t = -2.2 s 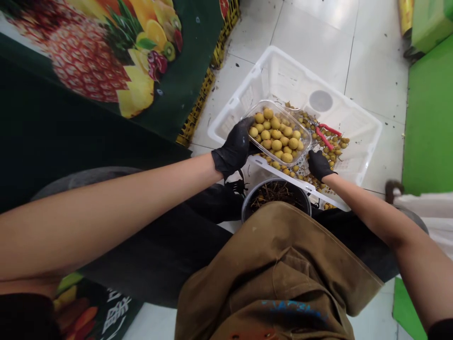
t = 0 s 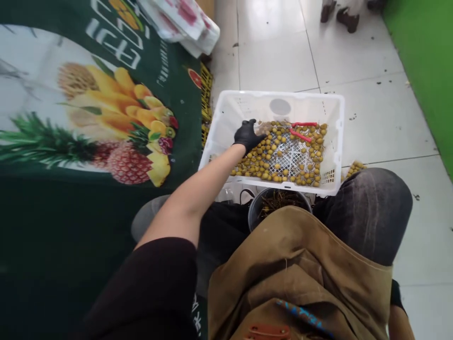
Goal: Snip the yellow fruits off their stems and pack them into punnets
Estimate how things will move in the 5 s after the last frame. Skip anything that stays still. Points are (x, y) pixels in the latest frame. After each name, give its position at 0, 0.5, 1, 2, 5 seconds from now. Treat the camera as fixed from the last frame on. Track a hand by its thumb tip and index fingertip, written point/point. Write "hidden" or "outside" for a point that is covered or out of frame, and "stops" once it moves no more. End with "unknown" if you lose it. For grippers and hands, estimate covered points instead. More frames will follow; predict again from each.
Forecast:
clear plastic punnet: (273, 130) (219, 109) (190, 111) (291, 157) (290, 157)
red-handled snips: (297, 129) (297, 129) (300, 135) (303, 97) (300, 102)
left hand: (268, 137)/(258, 127) (245, 129)/(231, 131) (217, 138)/(216, 139) (288, 172)/(285, 177) (265, 111)/(266, 124)

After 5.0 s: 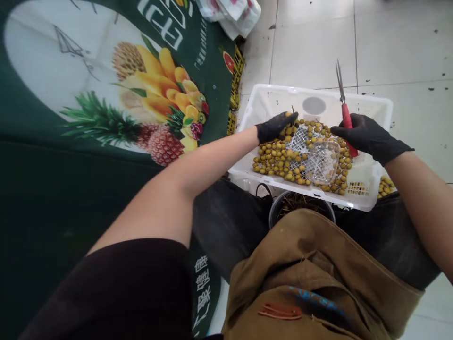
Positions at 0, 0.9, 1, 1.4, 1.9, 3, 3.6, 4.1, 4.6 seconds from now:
red-handled snips: (345, 110) (312, 141) (312, 141) (308, 138) (313, 131) (338, 108) (359, 94) (377, 82) (362, 90)
bunch of yellow fruits on a stem: (290, 123) (279, 124) (279, 125) (282, 128) (284, 130) (302, 147) (313, 152) (312, 157) (316, 147)
left hand: (301, 112)/(298, 125) (285, 99)/(300, 125) (283, 97)/(300, 126) unknown
right hand: (328, 132)/(341, 133) (308, 157)/(321, 161) (304, 156)/(319, 162) (303, 148)/(312, 160) (304, 139)/(312, 144) (314, 134)/(325, 129) unknown

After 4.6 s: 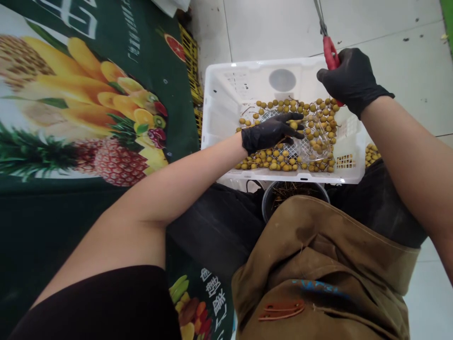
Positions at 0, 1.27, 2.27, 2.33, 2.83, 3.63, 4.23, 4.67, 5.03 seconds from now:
red-handled snips: (328, 47) (318, 54) (331, 115) (336, 121) (326, 135) (333, 102) (319, 93) (315, 89) (315, 86)
bunch of yellow fruits on a stem: (292, 127) (285, 141) hidden hidden hidden hidden hidden hidden hidden
left hand: (302, 133)/(307, 121) (288, 147)/(292, 143) (296, 135)/(297, 136) (291, 135)/(293, 137) (290, 130)/(292, 129) (263, 111)/(262, 102) (279, 109)/(275, 101) (293, 110)/(288, 100) (297, 107)/(291, 96)
right hand: (319, 79)/(329, 71) (317, 67)/(323, 79) (334, 125)/(346, 124) (338, 127)/(348, 124) (342, 141)/(343, 137) (335, 114)/(348, 112) (322, 106)/(332, 103) (317, 106)/(327, 102) (314, 102)/(327, 101)

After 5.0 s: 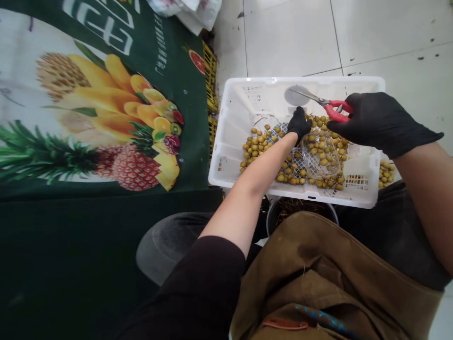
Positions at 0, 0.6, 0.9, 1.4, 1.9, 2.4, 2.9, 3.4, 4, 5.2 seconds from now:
red-handled snips: (330, 106) (326, 121) (321, 128) (314, 130) (345, 89) (352, 87) (349, 89) (330, 124) (323, 123) (347, 94)
small sprig of yellow fruit: (306, 119) (285, 114) (281, 116) (285, 119) (323, 147) hidden hidden hidden hidden hidden
small sprig of yellow fruit: hidden hidden hidden hidden hidden hidden (305, 123) (293, 114) (288, 118) (312, 139)
left hand: (309, 120)/(303, 110) (300, 107)/(292, 124) (298, 107)/(289, 129) (296, 113)/(291, 130) (333, 151)/(324, 149) (313, 128)/(306, 119) (304, 123)/(305, 121) (298, 112)/(297, 107) (298, 123)/(295, 112) (313, 145)/(315, 137)
right hand: (328, 121)/(341, 120) (322, 135)/(337, 136) (318, 143)/(332, 143) (312, 146)/(325, 149) (335, 110)/(349, 118) (337, 107)/(352, 109) (338, 112)/(352, 114) (323, 138)/(339, 139) (328, 131)/(340, 131) (352, 106)/(361, 112)

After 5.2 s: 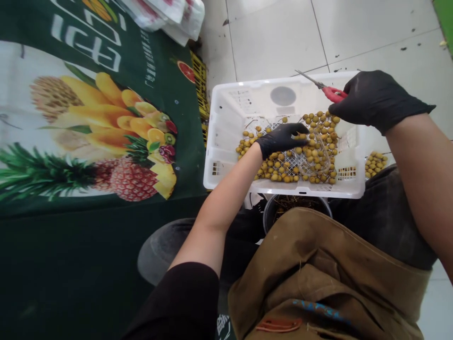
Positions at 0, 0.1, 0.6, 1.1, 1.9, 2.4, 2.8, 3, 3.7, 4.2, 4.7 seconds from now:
red-handled snips: (327, 91) (328, 86) (324, 88) (322, 88) (327, 91) (323, 91) (318, 92) (321, 92) (332, 100) (325, 104) (322, 102)
small cluster of yellow fruits: hidden hidden hidden hidden hidden hidden (333, 142) (328, 136) (286, 112) (277, 118) hidden
left hand: (303, 142)/(304, 135) (301, 129)/(303, 125) (307, 132)/(314, 125) (307, 133)/(303, 125) (306, 135)/(310, 130) unknown
right hand: (332, 102)/(343, 106) (332, 98)/(342, 103) (324, 96)/(329, 102) (315, 99)/(322, 100) (326, 104)/(334, 107) (320, 108)/(332, 110) (313, 108)/(327, 107) (314, 109)/(328, 107) (330, 111)/(343, 112) (325, 120)/(340, 121) (319, 119)/(337, 123)

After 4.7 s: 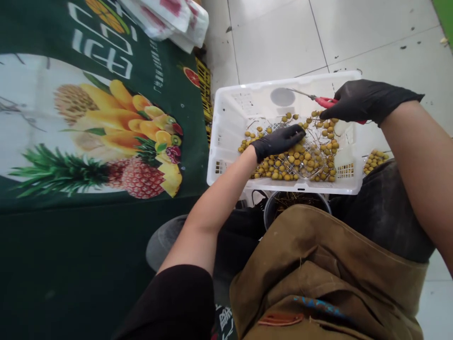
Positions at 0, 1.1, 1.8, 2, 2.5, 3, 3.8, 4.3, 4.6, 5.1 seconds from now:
clear plastic punnet: (303, 156) (303, 156) (303, 156) (303, 156) (298, 157) (287, 125) (274, 135) (277, 130) stops
right hand: (316, 117)/(334, 120) (306, 111)/(322, 109) (304, 115)/(320, 112) (308, 116)/(326, 113) (316, 115)/(330, 115) (317, 116)/(329, 115) (317, 118)/(332, 115) (316, 114)/(328, 114) (311, 113)/(329, 114) (319, 113)/(329, 115)

